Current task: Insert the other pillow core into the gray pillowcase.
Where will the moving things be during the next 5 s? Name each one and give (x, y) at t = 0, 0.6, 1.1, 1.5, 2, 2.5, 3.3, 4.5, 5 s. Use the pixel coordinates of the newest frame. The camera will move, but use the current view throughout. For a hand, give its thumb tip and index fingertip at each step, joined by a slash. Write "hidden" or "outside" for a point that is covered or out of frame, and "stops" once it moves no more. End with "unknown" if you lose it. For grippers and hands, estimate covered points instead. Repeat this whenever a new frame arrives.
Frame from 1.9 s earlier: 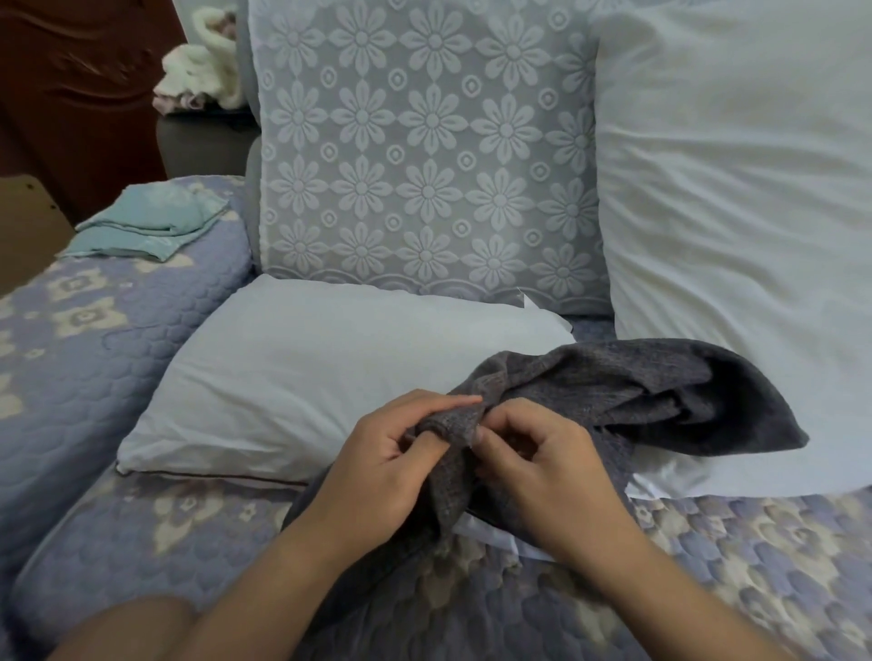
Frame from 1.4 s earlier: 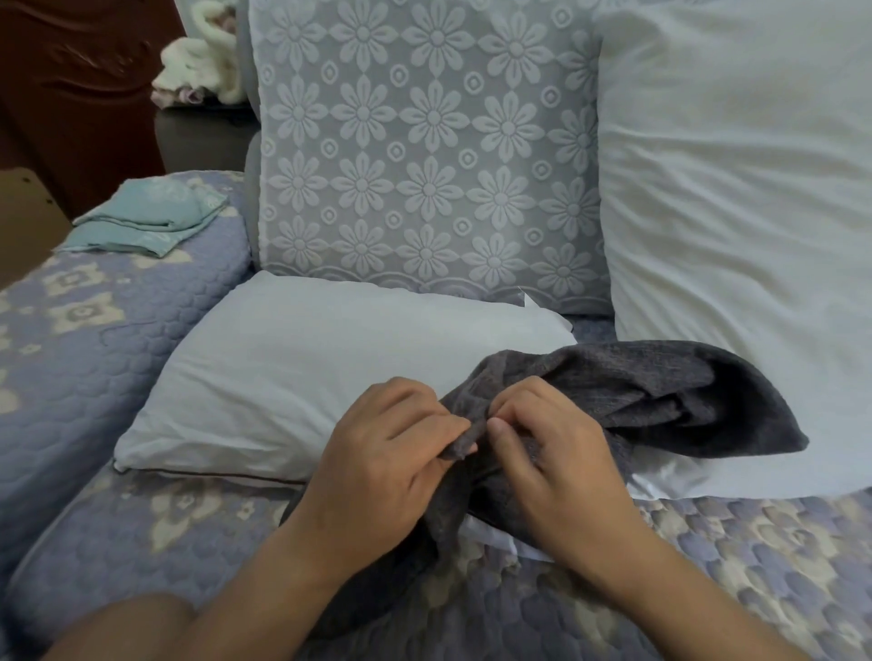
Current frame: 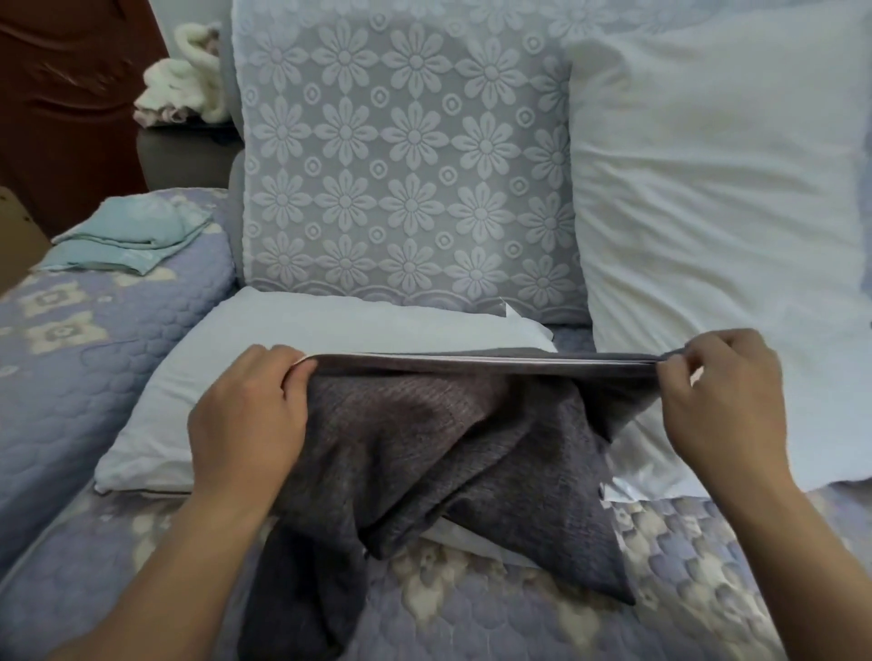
gray zippered pillowcase: (443, 457) (450, 502) (423, 501) (396, 458) (161, 124) (291, 271) (373, 371) (316, 449) (502, 365)
left hand: (302, 357)/(299, 367) (356, 499)/(366, 468) (303, 452)/(315, 439) (242, 406)/(226, 413) outside outside (142, 428)/(139, 426) (582, 469)/(552, 357) (602, 253)/(597, 258)
right hand: (686, 364)/(681, 383) (576, 487)/(569, 433) (602, 484)/(629, 427) (635, 235)/(611, 228) outside (577, 43)/(576, 58) (567, 463)/(578, 451) (638, 389)/(646, 318) (652, 310)/(642, 290)

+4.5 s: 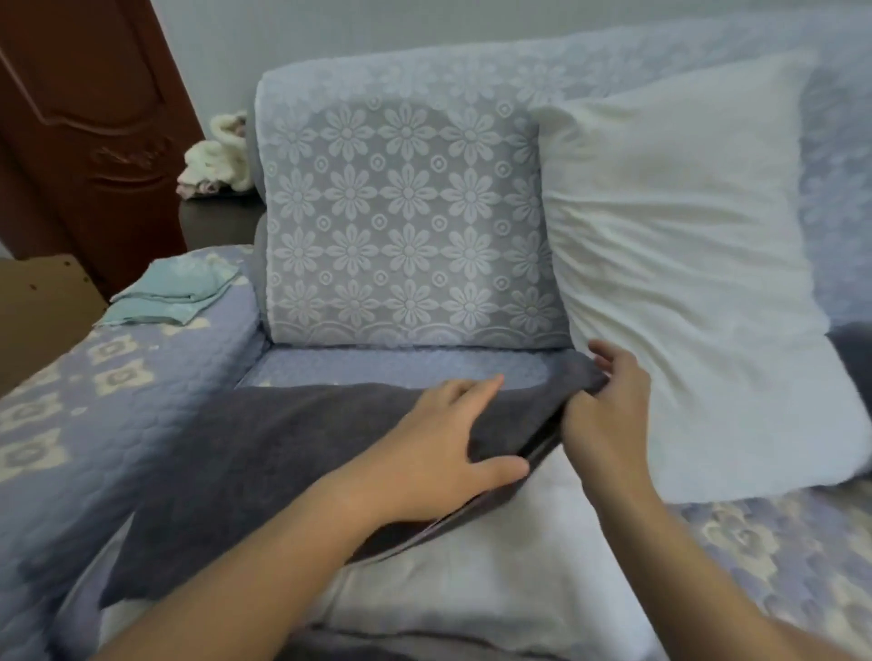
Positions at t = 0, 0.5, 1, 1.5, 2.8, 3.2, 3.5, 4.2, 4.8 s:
gray zippered pillowcase: (320, 450) (473, 380) (464, 356) (459, 378) (446, 413) (432, 413) (447, 410) (440, 408) (260, 275)
white pillow core with red piping: (463, 579) (463, 579) (463, 579) (463, 579) (463, 579) (463, 579) (463, 579) (463, 579) (457, 333)
left hand: (525, 458)/(506, 370) (547, 285)/(541, 289) (475, 227)/(514, 222) (446, 276)/(457, 287) (471, 347)/(450, 346) (423, 323)/(446, 317) (455, 383)/(482, 357) (449, 350)/(457, 366) (191, 1)/(195, 48)
right hand: (579, 394)/(582, 335) (602, 327)/(594, 311) (551, 272)/(561, 275) (565, 316)/(545, 289) (542, 348)/(529, 352) (471, 353)/(467, 332) (512, 335)/(502, 334) (518, 367)/(520, 352) (533, 222)/(523, 224)

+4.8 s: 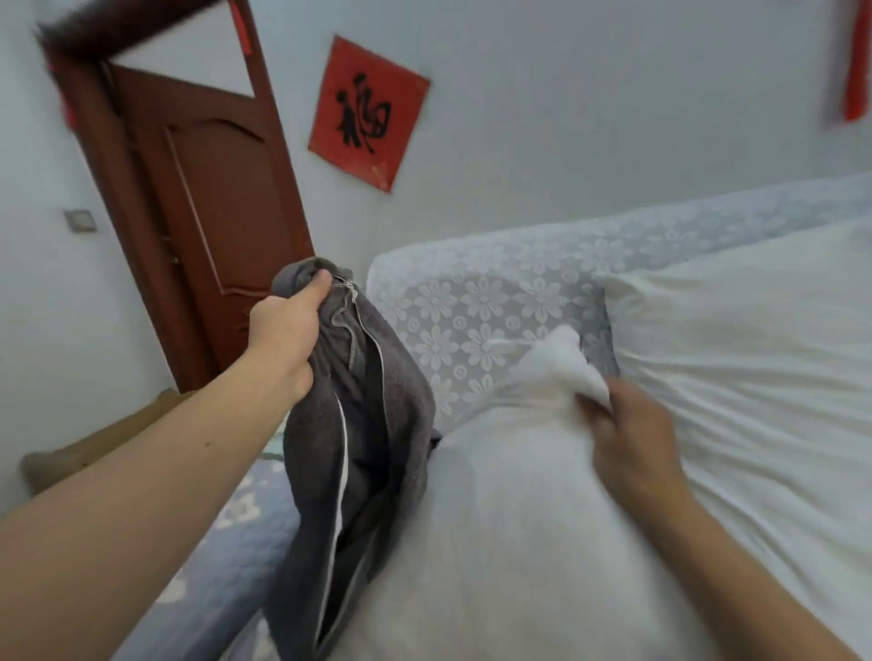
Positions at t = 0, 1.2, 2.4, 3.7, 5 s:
gray zippered pillowcase: (354, 450) (347, 487) (343, 507) (393, 521) (415, 537)
white pillow core with red piping: (511, 545) (523, 471) (544, 471) (555, 473) (558, 486)
left hand: (334, 273)/(331, 292) (373, 355)/(375, 358) (379, 383)/(389, 381) (391, 415)/(413, 370) (456, 441)/(451, 410)
right hand: (591, 407)/(580, 409) (419, 388)/(444, 410) (406, 383)/(411, 400) (435, 402)/(412, 379) (462, 416)/(439, 384)

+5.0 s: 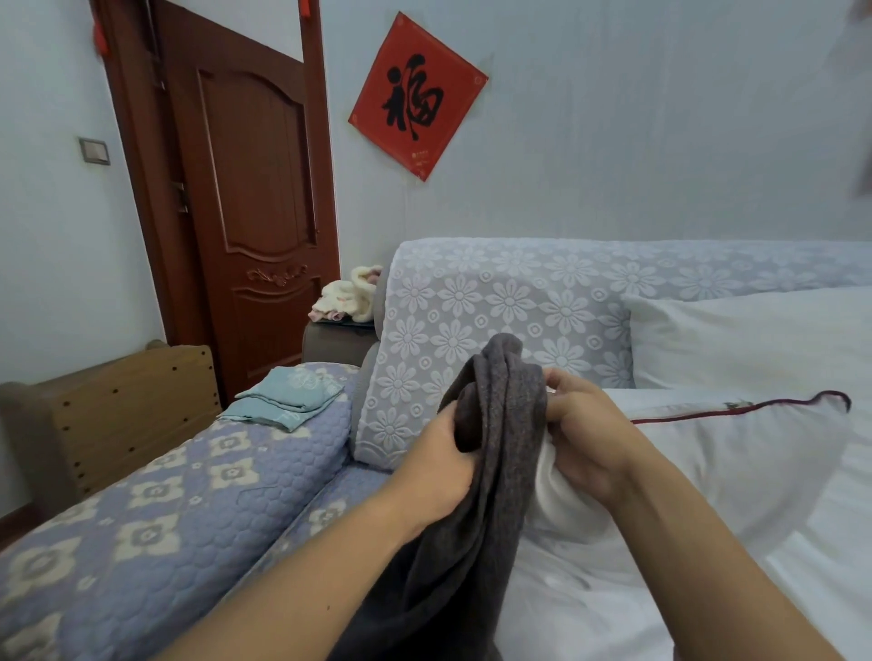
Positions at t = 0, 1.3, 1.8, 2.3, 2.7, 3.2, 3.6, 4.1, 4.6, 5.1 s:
gray zippered pillowcase: (463, 532) (598, 525) (605, 504) (639, 528) (652, 534) (653, 548) (658, 565) (655, 582) (652, 567) (635, 547)
white pillow core with red piping: (668, 504) outside (622, 544) (655, 552) (653, 557) (654, 572) (661, 596) (657, 606) (646, 598) (637, 586)
left hand: (510, 443)/(508, 412) (520, 402)/(543, 380) (492, 383)/(508, 376) (516, 390)/(507, 354) (568, 480)/(560, 476) (554, 470)/(556, 492) (559, 440)/(571, 435) (554, 441)/(585, 445) (536, 449)/(557, 421) (551, 434)/(517, 395)
right hand: (523, 420)/(505, 385) (680, 332)/(667, 368) (796, 380)/(781, 356) (571, 420)/(590, 375) (572, 391)/(599, 382) (590, 428)/(586, 415) (578, 441)/(567, 419) (563, 420)/(594, 446) (553, 418)/(570, 435) (550, 383)/(562, 404)

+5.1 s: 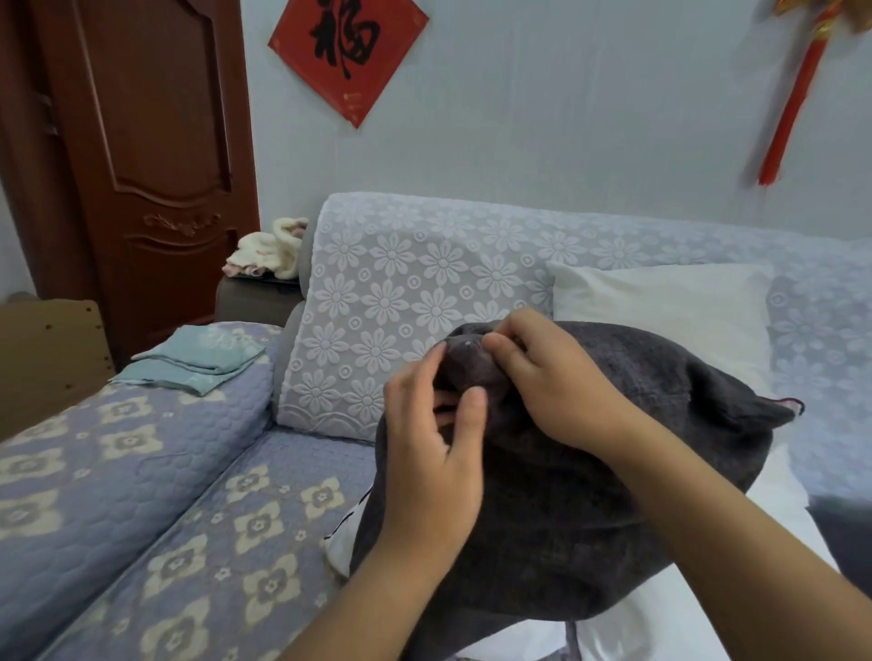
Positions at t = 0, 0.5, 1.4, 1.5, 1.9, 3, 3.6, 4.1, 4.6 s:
gray zippered pillowcase: (552, 484) (571, 497) (580, 477) (590, 476) (568, 488) (553, 518) (503, 460) (469, 439) (467, 421)
white pillow core with red piping: (552, 518) (570, 525) (573, 519) (583, 519) (560, 534) (552, 559) (524, 524) (497, 510) (504, 509)
left hand: (482, 382)/(450, 347) (471, 439)/(464, 391) (405, 479)/(413, 486) (407, 460)/(426, 463) (407, 450)/(414, 448) (428, 442)/(429, 441) (439, 350)/(429, 341) (390, 336)/(383, 326) (353, 326)/(361, 309)
right hand: (483, 335)/(493, 356) (530, 329)/(539, 359) (659, 290)/(656, 337) (667, 272)/(666, 323) (648, 287)/(648, 339) (619, 294)/(616, 360) (620, 274)/(612, 282) (651, 283)/(638, 307) (692, 234)/(679, 245)

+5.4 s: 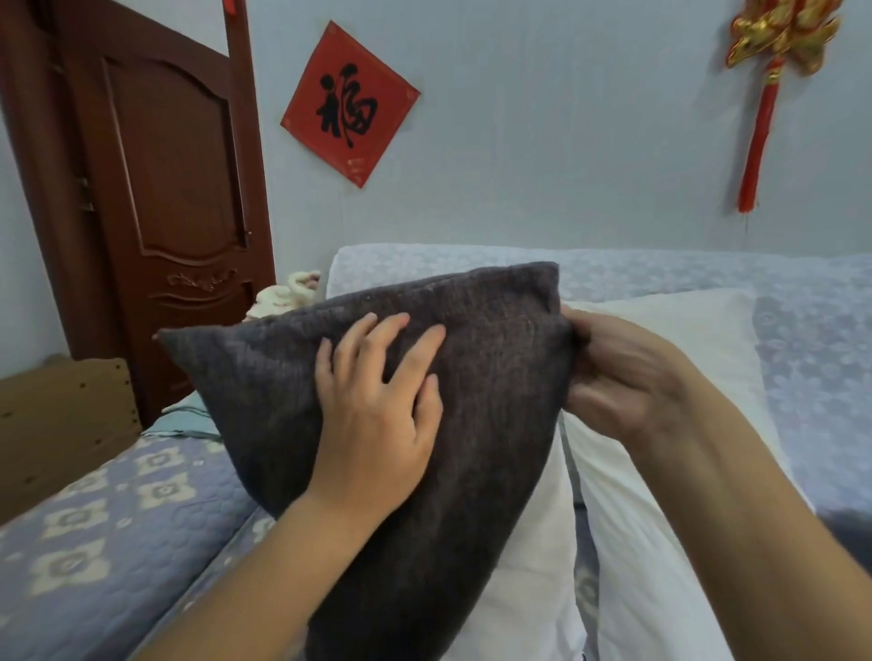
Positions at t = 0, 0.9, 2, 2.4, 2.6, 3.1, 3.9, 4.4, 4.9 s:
gray zippered pillowcase: (429, 457) (373, 392) (381, 532) (323, 511) (274, 510) (90, 547) (317, 548) (300, 557) (328, 539)
white pillow core with red piping: (490, 545) (472, 549) (494, 585) (439, 571) (405, 573) (268, 603) (407, 654) outside outside
left hand: (427, 376)/(433, 330) (463, 460)/(454, 468) (437, 463)/(379, 459) (306, 401)/(289, 446) (230, 359)/(249, 423) outside/(17, 480) (231, 593)/(203, 587) outside/(207, 636) (252, 621)/(256, 588)
right hand: (534, 314)/(502, 313) (474, 333)/(446, 335) (455, 425)/(439, 398) (424, 357)/(429, 320) (364, 408)/(344, 364) (345, 476)/(342, 475) outside (431, 583)/(450, 533) (441, 636)/(460, 629)

